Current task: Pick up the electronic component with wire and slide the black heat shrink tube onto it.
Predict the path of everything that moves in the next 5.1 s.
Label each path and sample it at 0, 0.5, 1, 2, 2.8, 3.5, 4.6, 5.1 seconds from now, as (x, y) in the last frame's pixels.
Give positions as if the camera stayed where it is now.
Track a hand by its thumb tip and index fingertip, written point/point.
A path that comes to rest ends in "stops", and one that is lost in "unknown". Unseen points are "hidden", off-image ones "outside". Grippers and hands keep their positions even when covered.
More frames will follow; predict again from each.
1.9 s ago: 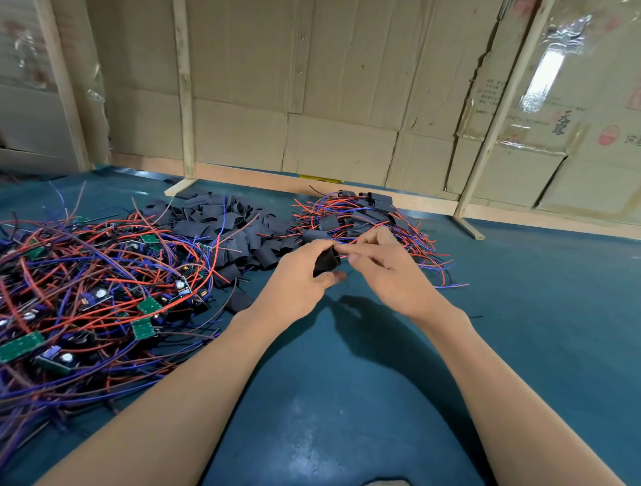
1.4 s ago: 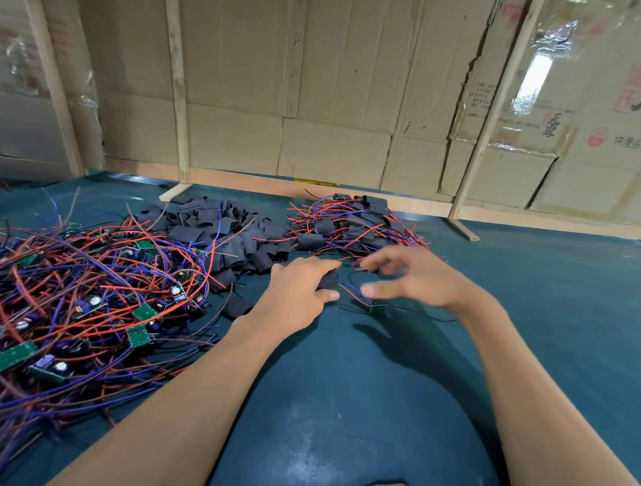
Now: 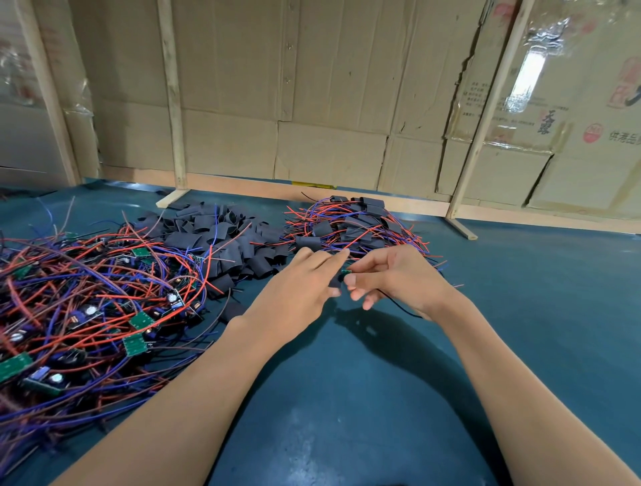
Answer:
black heat shrink tube: (334, 280) (328, 272) (330, 271) (384, 240) (398, 265) hidden hidden hidden
small circuit board with wires: (348, 271) (337, 271) (338, 269) (387, 242) (400, 266) hidden hidden hidden
black heat shrink tube: hidden hidden hidden hidden (286, 272) (359, 266) hidden hidden
small circuit board with wires: hidden hidden hidden hidden hidden (312, 237) (335, 262) (324, 270)
left hand: (338, 287)/(345, 243) (333, 277)/(338, 247) (336, 276)/(341, 235) (298, 266)/(275, 219) (206, 270)/(211, 270) (303, 236)/(311, 230) (335, 246)/(336, 258) (320, 234)/(336, 247)
right hand: (348, 282)/(350, 277) (341, 284)/(345, 273) (338, 274)/(342, 269) (397, 250)/(397, 250) (285, 275)/(283, 265) (366, 258)/(347, 258) (336, 268)/(329, 272) (329, 273)/(328, 279)

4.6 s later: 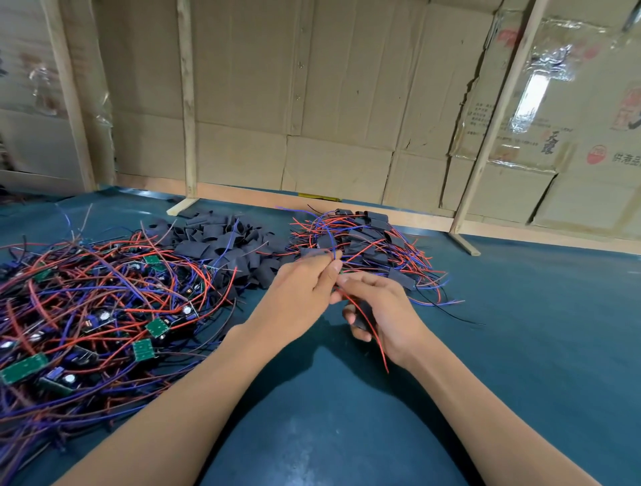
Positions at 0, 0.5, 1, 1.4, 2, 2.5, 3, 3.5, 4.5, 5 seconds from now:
black heat shrink tube: hidden hidden hidden (362, 287) (383, 265) (380, 261) (379, 266) (379, 265) (373, 280) (363, 281)
small circuit board with wires: (338, 276) (327, 283) (319, 267) (301, 250) (274, 243) (274, 245) (278, 246) (278, 249) (313, 256) (336, 266)
left hand: (338, 260)/(339, 272) (324, 248)/(339, 261) (313, 247)/(327, 264) (314, 252)/(313, 250) (291, 244)/(287, 240) (291, 244)/(287, 242) (293, 245)/(291, 245) (295, 248)/(293, 246) (326, 255)/(331, 255) (342, 272)/(338, 267)
right hand: (338, 281)/(332, 285) (331, 286)/(330, 292) (359, 304)/(341, 282) (357, 286)/(350, 272) (370, 273)/(369, 253) (362, 265)/(369, 242) (356, 268)/(368, 246) (358, 269)/(368, 247) (351, 295)/(360, 258) (344, 294)/(351, 269)

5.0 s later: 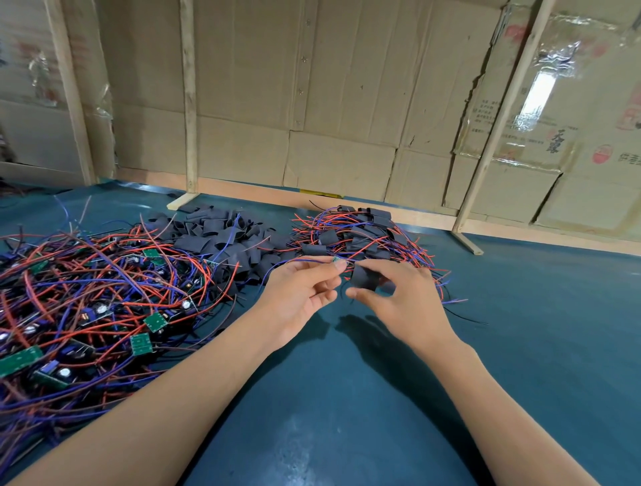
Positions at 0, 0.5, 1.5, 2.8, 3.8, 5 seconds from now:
black heat shrink tube: (366, 278) (365, 274) (364, 269) (362, 282) (395, 287) (392, 287)
small circuit board with wires: (339, 262) (348, 267) (345, 261) (352, 279) (399, 287) (394, 287)
left hand: (344, 268)/(341, 263) (346, 267)/(344, 271) (343, 262)/(343, 270) (357, 280)/(351, 290) (196, 292)/(150, 270) (249, 253)/(237, 255)
right hand: (347, 290)/(354, 265) (345, 288)/(354, 262) (347, 280)/(352, 256) (349, 294)/(354, 262) (405, 294)/(413, 274) (415, 295)/(420, 288)

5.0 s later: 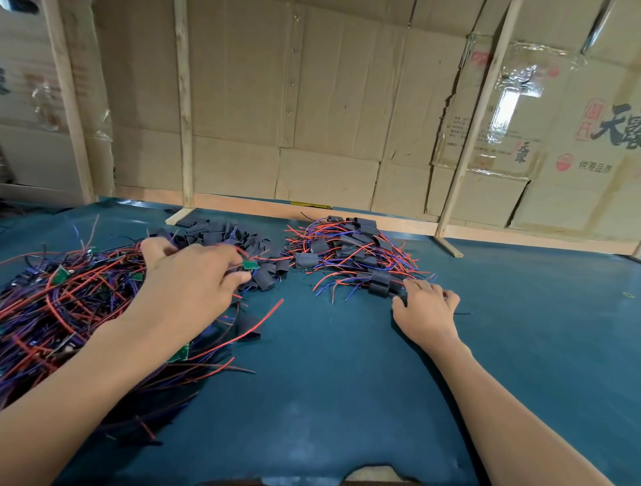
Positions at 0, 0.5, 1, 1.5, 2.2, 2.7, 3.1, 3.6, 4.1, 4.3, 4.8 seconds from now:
small circuit board with wires: (249, 265) (260, 242) (299, 197) (345, 276) (312, 255) (362, 289) (387, 315) (397, 332) (386, 337) (384, 337) (403, 342)
left hand: (250, 262)/(239, 264) (248, 232)/(252, 237) (291, 204)/(296, 218) (341, 284)/(352, 291) (313, 253)/(328, 255) (370, 299)/(384, 317) (393, 331)/(408, 347) (358, 285)/(337, 309) (263, 282)/(257, 270) (266, 283)/(259, 258) (284, 282)/(264, 278)
right hand: (400, 295)/(405, 289) (405, 295)/(406, 296) (364, 284)/(356, 277) (353, 280)/(347, 272) (352, 271)/(355, 296) (377, 258)/(364, 272) (393, 265)/(378, 268) (432, 267)/(420, 266) (395, 265)/(380, 276) (388, 268)/(373, 270) (431, 254)/(425, 247)

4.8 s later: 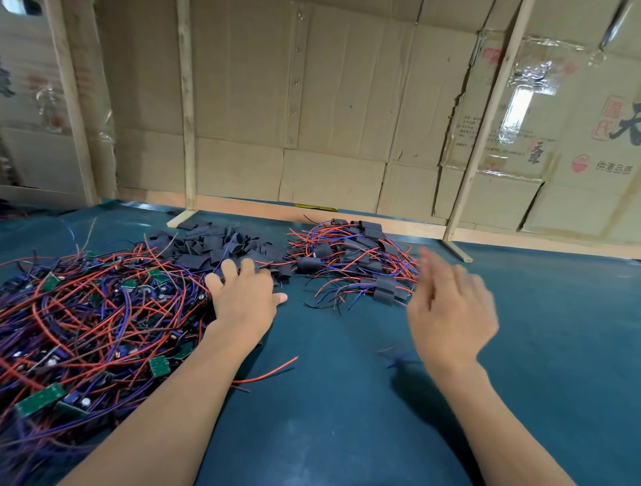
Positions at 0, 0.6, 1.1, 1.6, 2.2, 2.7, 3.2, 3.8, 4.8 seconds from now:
small circuit board with wires: (409, 356) (364, 296) (382, 317) (383, 314) (384, 315) (386, 318) (392, 310) (373, 318) (368, 318)
black heat shrink tube: hidden hidden (311, 317) (327, 313) (338, 338) (336, 331) (336, 313) (347, 321) (348, 325)
left hand: (285, 288)/(264, 284) (325, 294)/(335, 291) (321, 315)/(326, 314) (333, 318)/(349, 280) (348, 331)/(343, 327) (349, 341)/(339, 325) (348, 324)/(341, 310) (361, 330)/(355, 313) (360, 334)/(360, 310)
right hand: (439, 261)/(433, 254) (342, 305)/(338, 307) (356, 308)/(355, 314) (359, 307)/(356, 313) (367, 316)/(364, 325) (366, 321)/(366, 331) (366, 310)/(363, 316) (369, 322)/(357, 300) (368, 326)/(356, 316)

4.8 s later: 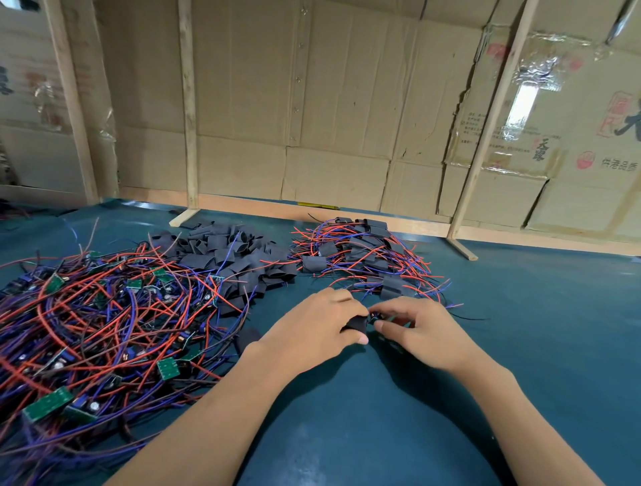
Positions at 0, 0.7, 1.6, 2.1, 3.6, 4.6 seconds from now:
small circuit board with wires: (377, 318) (373, 311) (376, 315) (368, 314) (390, 308) (394, 303)
black heat shrink tube: (357, 325) (363, 311) (363, 318) (360, 315) (386, 307) (390, 303)
left hand: (369, 334)/(369, 309) (371, 316)/(370, 290) (367, 326)/(372, 303) (360, 325)/(364, 304) (318, 272)/(303, 247) (271, 273)/(292, 263)
right hand: (377, 326)/(365, 316) (375, 311)/(365, 306) (378, 323)/(381, 312) (372, 320)/(367, 317) (393, 305)/(396, 302) (410, 301)/(405, 285)

